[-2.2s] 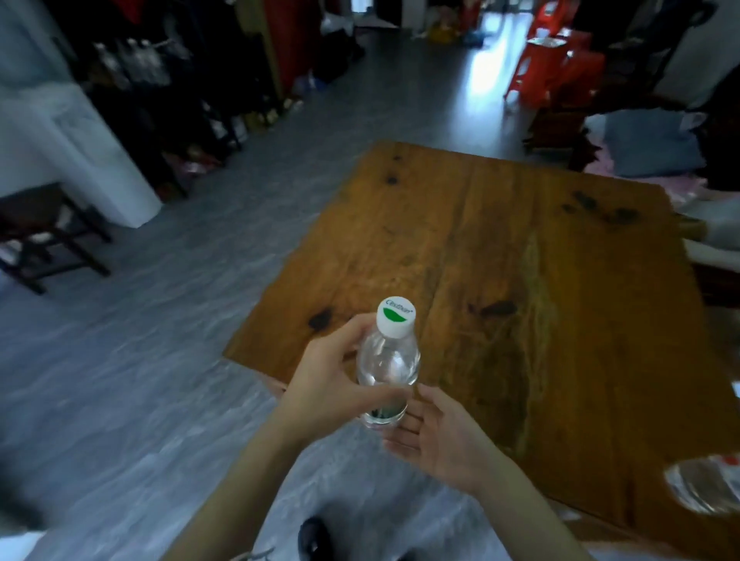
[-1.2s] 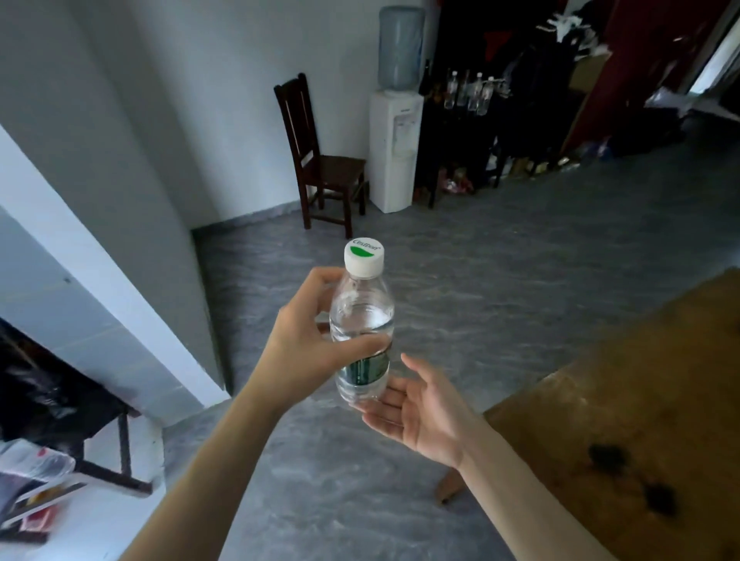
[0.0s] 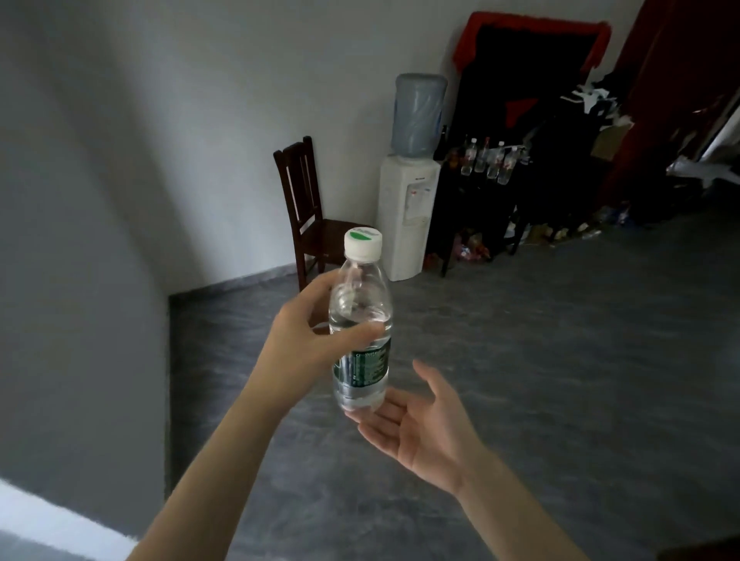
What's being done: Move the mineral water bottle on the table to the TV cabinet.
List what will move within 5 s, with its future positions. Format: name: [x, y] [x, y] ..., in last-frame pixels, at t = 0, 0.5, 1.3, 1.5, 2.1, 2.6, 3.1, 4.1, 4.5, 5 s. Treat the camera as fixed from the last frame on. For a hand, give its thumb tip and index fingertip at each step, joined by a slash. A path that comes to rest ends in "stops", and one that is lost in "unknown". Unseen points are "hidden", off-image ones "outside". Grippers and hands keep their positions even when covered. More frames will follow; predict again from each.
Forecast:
green-label water bottle: [361, 324] [427, 180] [488, 111] [479, 101] [494, 90] [519, 86] [506, 88] [490, 124] [492, 131] [494, 132]
left hand: [380, 328]/[366, 277] [433, 205]/[428, 177] [487, 134]/[483, 121] [481, 122]/[478, 110] [494, 112]/[491, 104] [515, 111]/[511, 102] [502, 115]/[497, 108] [487, 153]/[480, 148] [488, 160]/[481, 154] [479, 162]/[471, 156]
right hand: [409, 365]/[362, 396] [445, 250]/[409, 273] [491, 169]/[465, 186] [484, 157]/[460, 172] [499, 138]/[479, 149] [511, 136]/[496, 145] [501, 139]/[489, 147] [488, 165]/[480, 170] [489, 165]/[482, 171] [480, 160]/[478, 165]

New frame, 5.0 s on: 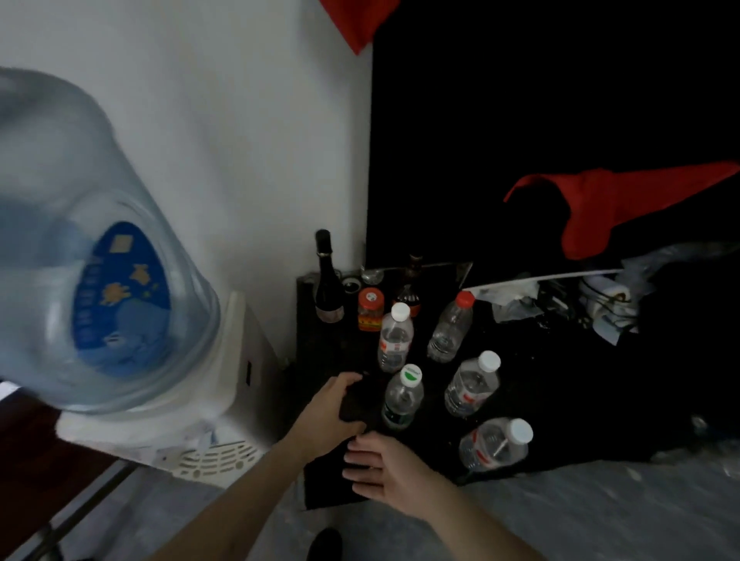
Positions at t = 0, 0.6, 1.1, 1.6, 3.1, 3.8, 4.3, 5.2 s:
left hand: [363, 429]/[360, 378] [14, 448]/[5, 392] unknown
right hand: [357, 438]/[345, 451] [86, 472]/[73, 452] unknown

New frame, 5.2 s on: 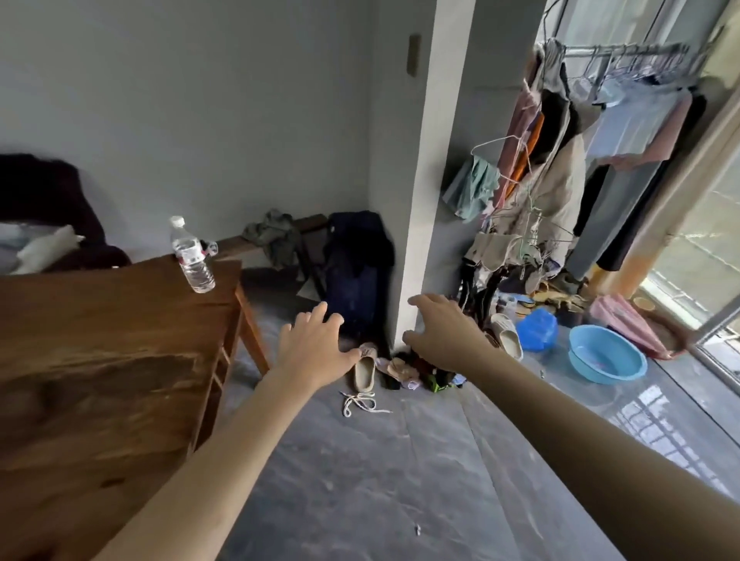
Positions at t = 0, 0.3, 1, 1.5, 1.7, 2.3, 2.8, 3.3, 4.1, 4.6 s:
red-and-white-label water bottle: [192, 257] [192, 257] [192, 257] [192, 257] [192, 257] [189, 254] [189, 242] [183, 201] [170, 196] [109, 273]
left hand: [361, 349]/[339, 318] [322, 315]/[299, 294] [246, 265]/[228, 260] [208, 276]/[188, 279] [205, 271]/[175, 273] [198, 253]/[179, 242] [200, 239]/[175, 226] [195, 199]/[169, 183] [187, 190]/[153, 177] [136, 259]/[74, 257]
right hand: [408, 334]/[411, 303] [352, 301]/[351, 275] [257, 242]/[255, 229] [221, 251]/[218, 246] [221, 252]/[220, 256] [216, 260]/[213, 256] [214, 253]/[214, 258] [211, 231]/[206, 251] [194, 235]/[193, 256] [135, 310]/[148, 340]

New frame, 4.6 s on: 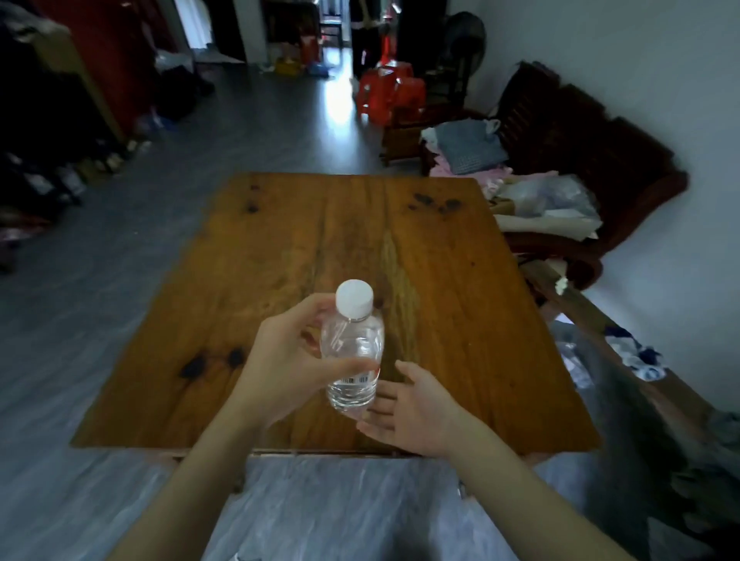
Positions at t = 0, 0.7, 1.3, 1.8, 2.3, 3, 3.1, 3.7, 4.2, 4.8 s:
red-and-white-label water bottle: [353, 347] outside outside outside outside outside outside outside outside outside
left hand: [376, 371]/[360, 304] outside outside outside outside outside outside outside outside outside
right hand: [393, 364]/[360, 391] [34, 472]/[4, 536] outside outside outside outside outside outside outside outside

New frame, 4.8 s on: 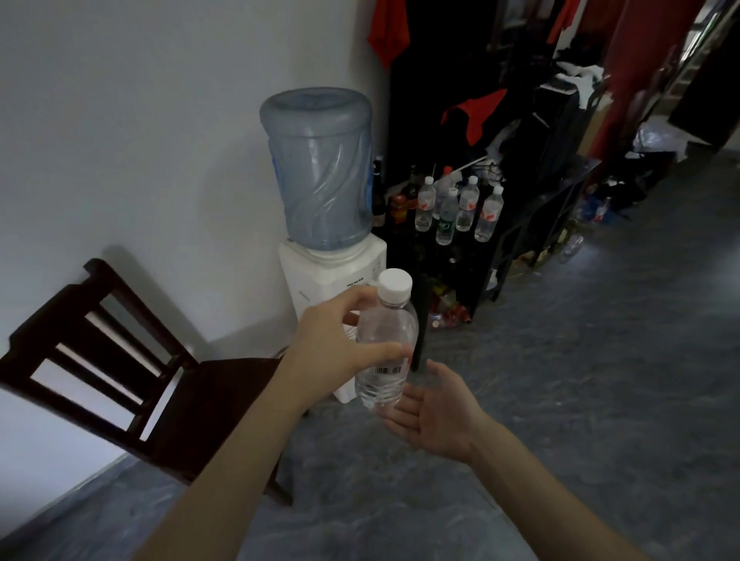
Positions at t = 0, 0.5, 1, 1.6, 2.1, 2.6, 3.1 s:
red-and-white-label water bottle: [386, 341] [397, 223] [424, 197] [472, 179] [474, 196] [474, 218] [472, 216]
left hand: [411, 349]/[392, 300] [414, 228]/[406, 195] [435, 206]/[433, 178] [480, 183]/[477, 169] [479, 202]/[478, 191] [472, 223]/[476, 213] [466, 218]/[472, 204]
right hand: [422, 364]/[386, 392] [423, 265]/[395, 287] [448, 241]/[424, 252] [485, 218]/[470, 224] [486, 233]/[469, 239] [487, 235]/[472, 248] [486, 226]/[473, 240]

